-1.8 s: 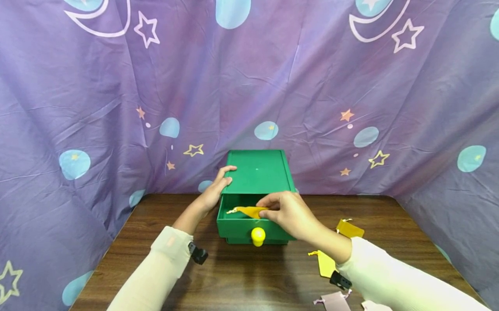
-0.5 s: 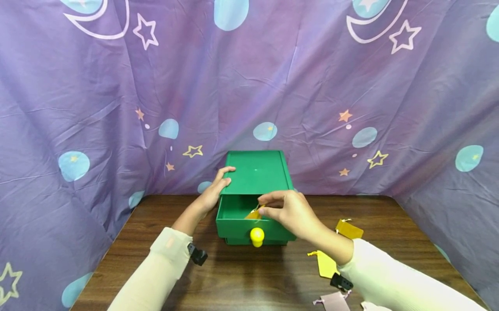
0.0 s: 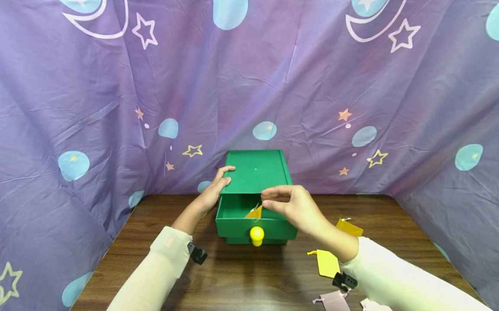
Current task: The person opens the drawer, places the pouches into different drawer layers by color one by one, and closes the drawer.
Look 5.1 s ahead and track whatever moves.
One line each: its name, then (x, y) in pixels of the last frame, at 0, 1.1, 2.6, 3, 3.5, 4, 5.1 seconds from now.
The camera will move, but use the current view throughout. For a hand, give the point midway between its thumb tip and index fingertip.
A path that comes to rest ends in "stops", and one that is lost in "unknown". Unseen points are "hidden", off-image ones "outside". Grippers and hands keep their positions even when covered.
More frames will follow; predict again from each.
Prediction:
right hand: (268, 199) (281, 197) (295, 197) (299, 198) (306, 199) (313, 200) (330, 201)

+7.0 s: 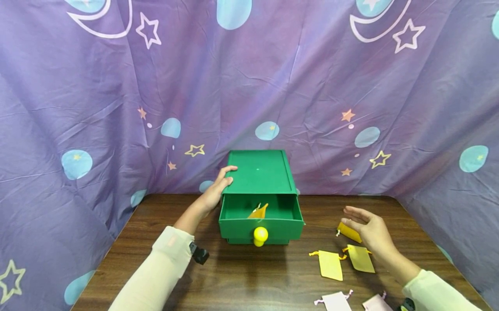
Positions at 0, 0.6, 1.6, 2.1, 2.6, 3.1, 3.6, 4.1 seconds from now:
right hand: (347, 211) (350, 215) (353, 220) (351, 223) (352, 226) (352, 229) (351, 228) (349, 225)

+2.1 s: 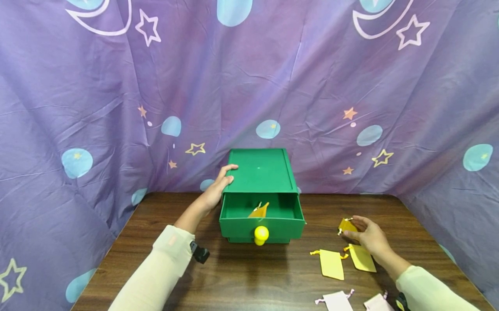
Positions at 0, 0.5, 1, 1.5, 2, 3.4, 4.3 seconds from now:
mustard drawstring pouch: (349, 227) (348, 227) (348, 228) (345, 229) (345, 229) (344, 225) (340, 221)
right hand: (353, 223) (354, 225) (353, 228) (353, 227) (350, 224) (349, 219) (344, 214)

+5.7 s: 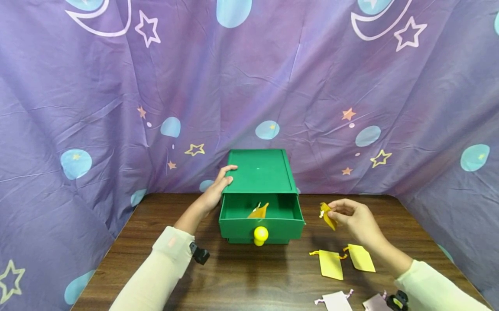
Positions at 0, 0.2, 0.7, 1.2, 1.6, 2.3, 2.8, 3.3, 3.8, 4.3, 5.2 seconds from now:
mustard drawstring pouch: (328, 216) (326, 216) (319, 213) (310, 210) (306, 206) (290, 202) (272, 210) (273, 214) stops
right hand: (333, 209) (331, 208) (323, 206) (316, 203) (311, 199) (293, 194) (279, 200) (279, 198) (280, 198) (281, 201) (278, 212)

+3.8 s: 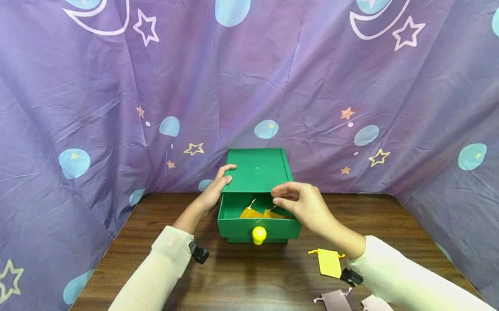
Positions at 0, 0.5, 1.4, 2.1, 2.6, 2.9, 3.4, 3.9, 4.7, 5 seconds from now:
right hand: (279, 197) (280, 200) (277, 211) (273, 229) (274, 237) (272, 236) (268, 235) (262, 233) (262, 228) (262, 226)

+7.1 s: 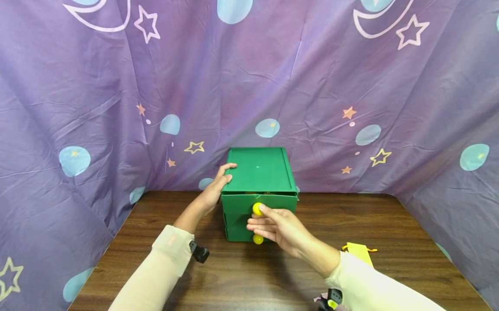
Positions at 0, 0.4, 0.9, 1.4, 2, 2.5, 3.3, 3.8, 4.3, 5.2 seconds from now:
right hand: (263, 209) (263, 207) (263, 205) (263, 205) (265, 206) (268, 210) (270, 217) (270, 221) (263, 221) (263, 222)

